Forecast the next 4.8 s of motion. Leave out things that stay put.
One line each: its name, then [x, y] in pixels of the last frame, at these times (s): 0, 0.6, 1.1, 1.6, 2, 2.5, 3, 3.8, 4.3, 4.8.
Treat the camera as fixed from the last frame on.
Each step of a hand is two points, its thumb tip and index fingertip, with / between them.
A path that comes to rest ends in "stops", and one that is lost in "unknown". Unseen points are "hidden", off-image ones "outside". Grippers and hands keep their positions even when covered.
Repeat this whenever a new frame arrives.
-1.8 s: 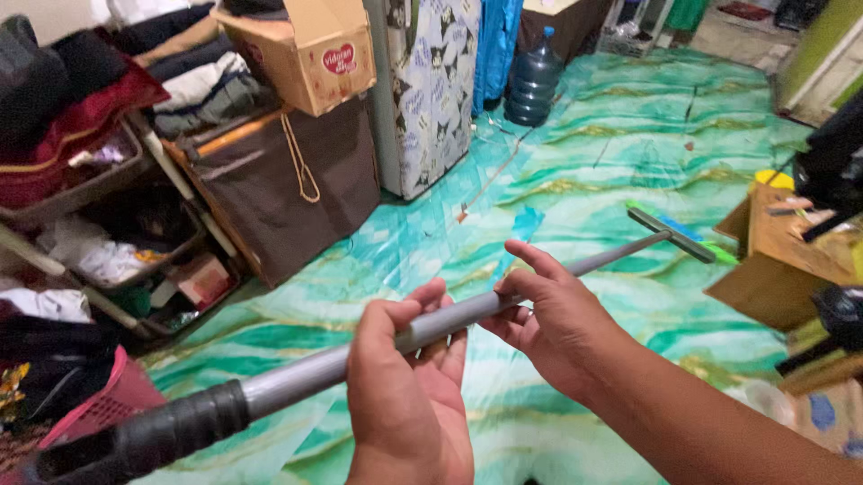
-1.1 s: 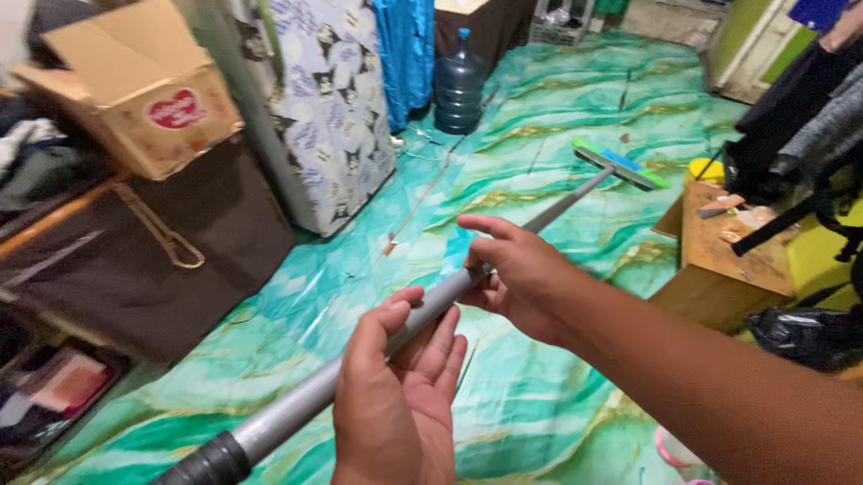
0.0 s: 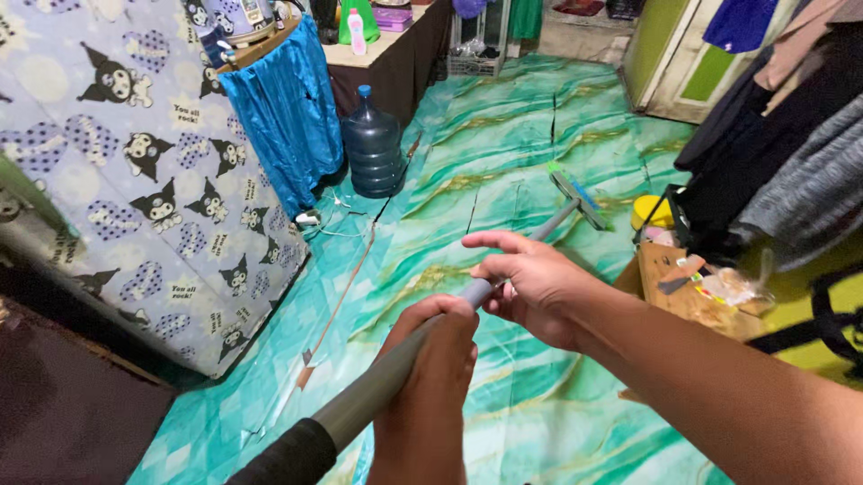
long grey-handled floor squeegee with green and blue head: [479, 291] [525, 233] [587, 162] [565, 97] [496, 59] [441, 32] outside outside outside outside
left hand: [464, 305]/[464, 301] [520, 243]/[517, 201] [590, 181]/[587, 190] [573, 130]/[565, 141] [499, 87]/[496, 97] [444, 55]/[443, 64] [431, 10]/[433, 20] outside outside outside
right hand: [478, 270]/[465, 242] [513, 198]/[521, 196] [556, 159]/[560, 160] [583, 98]/[574, 107] [521, 66]/[513, 77] [471, 31]/[467, 35] outside outside outside outside

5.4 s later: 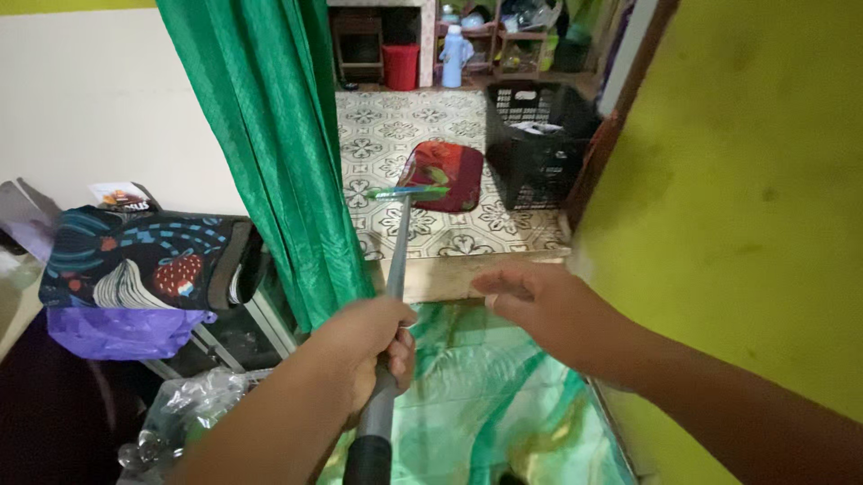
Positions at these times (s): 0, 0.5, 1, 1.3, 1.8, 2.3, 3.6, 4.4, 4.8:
long grey-handled floor squeegee with green and blue head: [395, 283] [397, 213] [405, 173] [401, 136] [402, 52] [420, 15] [395, 0] outside outside
left hand: [411, 316]/[400, 334] [405, 233]/[402, 244] [405, 192]/[413, 195] [407, 137]/[410, 142] [402, 35]/[420, 53] [415, 7]/[432, 10] [401, 0]/[393, 7] outside outside
right hand: [494, 307]/[476, 288] [474, 212]/[464, 210] [472, 153]/[459, 154] [456, 127]/[443, 128] [417, 62]/[404, 51] [418, 2]/[415, 5] outside [396, 2]/[387, 5] outside

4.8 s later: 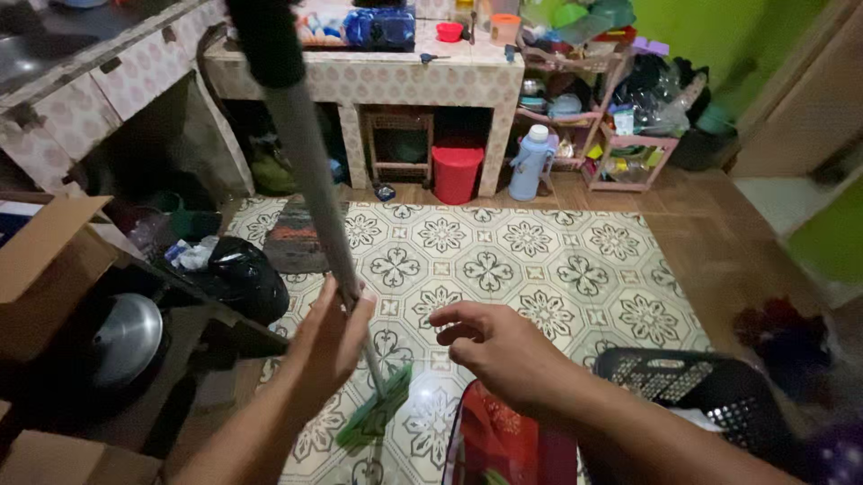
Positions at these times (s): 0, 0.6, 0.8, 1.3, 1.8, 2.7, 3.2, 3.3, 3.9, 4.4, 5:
long grey-handled floor squeegee with green and blue head: [349, 287] [438, 216] [436, 196] [412, 195] [348, 208] [362, 159] [402, 144] [391, 160] [426, 136] [475, 103] [485, 130]
left hand: [372, 299]/[367, 304] [454, 243]/[429, 225] [437, 216]/[417, 223] [414, 222]/[395, 218] [346, 227]/[338, 232] [369, 188]/[356, 193] [396, 167]/[391, 164] [382, 183]/[380, 182] [427, 154]/[418, 156] [463, 127]/[461, 128] [479, 153]/[475, 149]
right hand: [457, 351]/[430, 325] [425, 211]/[425, 219] [429, 188]/[430, 196] [406, 186]/[400, 201] [343, 188]/[338, 203] [357, 144]/[356, 149] [411, 113]/[407, 123] [399, 132]/[393, 139] [427, 118]/[426, 122] [484, 74]/[479, 83] [488, 111]/[490, 117]

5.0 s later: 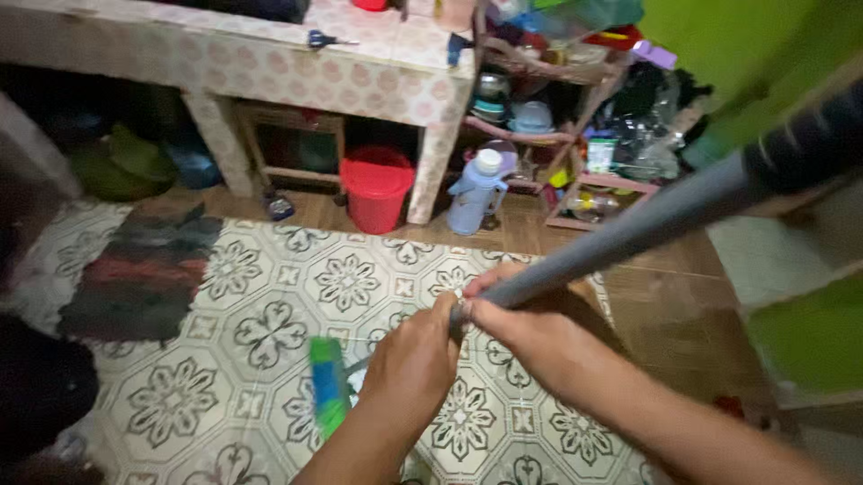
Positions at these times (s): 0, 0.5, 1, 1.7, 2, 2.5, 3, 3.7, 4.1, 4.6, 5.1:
long grey-handled floor squeegee with green and blue head: [465, 310] [515, 236] [433, 301] [570, 246] [557, 278] [613, 268] [726, 364] outside outside outside [828, 419]
left hand: [451, 333]/[446, 315] [499, 270]/[495, 230] [431, 327]/[425, 322] [596, 270]/[566, 258] [549, 309]/[534, 297] [609, 305]/[596, 300] [719, 420]/[715, 403] [861, 368]/[818, 371] outside [841, 419]/[832, 372] outside
right hand: [474, 311]/[476, 305] [519, 206]/[519, 213] [428, 282]/[439, 300] [587, 224]/[589, 215] [571, 244]/[568, 259] [629, 245]/[653, 215] [725, 351]/[742, 371] outside outside [852, 387]/outside [769, 449]/[775, 457]

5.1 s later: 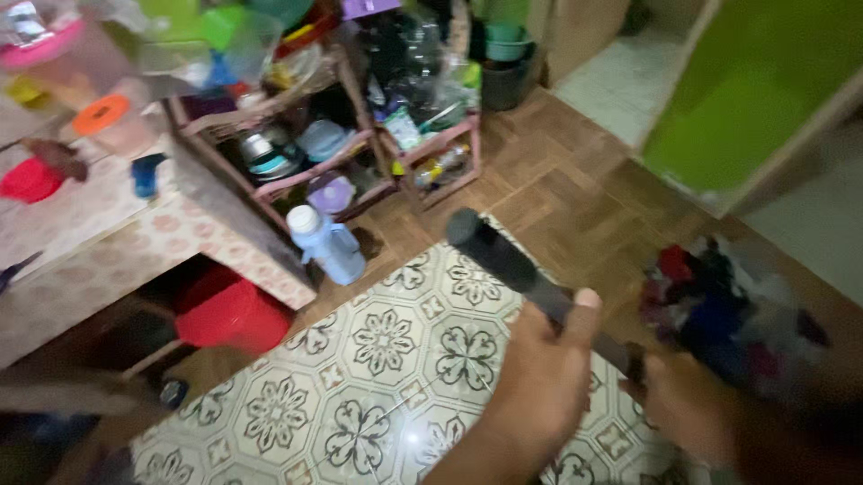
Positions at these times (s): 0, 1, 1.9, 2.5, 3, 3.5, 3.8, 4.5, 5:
long grey-handled floor squeegee with green and blue head: [620, 358] [508, 326] [408, 239] [452, 322] [465, 266] [339, 424] outside outside outside
left hand: [592, 299]/[586, 324] [424, 247]/[458, 267] [445, 65]/[414, 95] [498, 262]/[493, 258] [578, 136]/[547, 129] outside/[296, 414] outside outside outside
right hand: [622, 379]/[635, 375] [524, 349]/[532, 350] [404, 274]/[415, 260] [461, 321]/[441, 321] [492, 218]/[483, 221] [351, 373]/[365, 380] outside outside outside

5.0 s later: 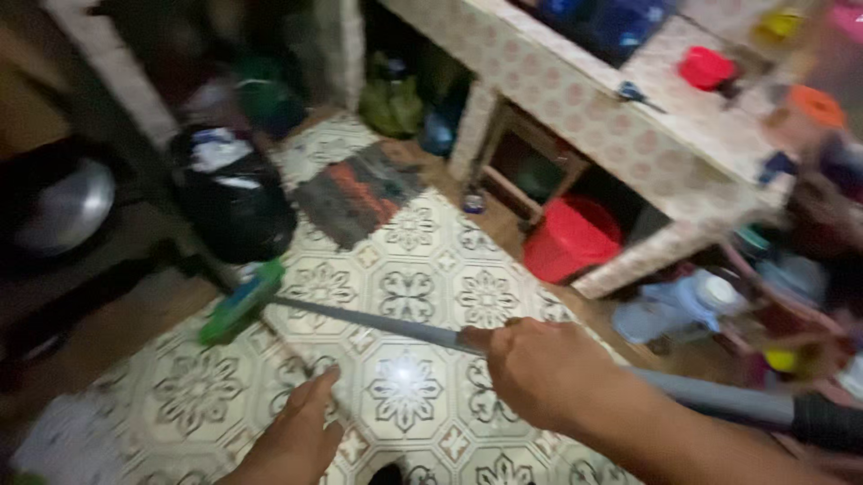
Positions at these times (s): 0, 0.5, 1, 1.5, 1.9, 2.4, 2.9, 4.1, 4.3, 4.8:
long grey-handled floor squeegee with green and blue head: [465, 341] [544, 355] [778, 423] [674, 346] [751, 393] [855, 446] [698, 311] outside outside outside
left hand: [340, 426]/[333, 373] [366, 443]/[349, 395] [575, 402]/[556, 363] [607, 379]/[591, 357] [590, 385]/[577, 363] [566, 396]/[551, 371] [573, 388]/[559, 364] [753, 444]/[727, 405] outside/[777, 446] outside
right hand: [507, 358]/[470, 335] [583, 365]/[549, 355] [844, 450]/[860, 463] [715, 362]/[671, 345] [786, 407]/[772, 400] outside [741, 331]/[712, 317] outside outside outside

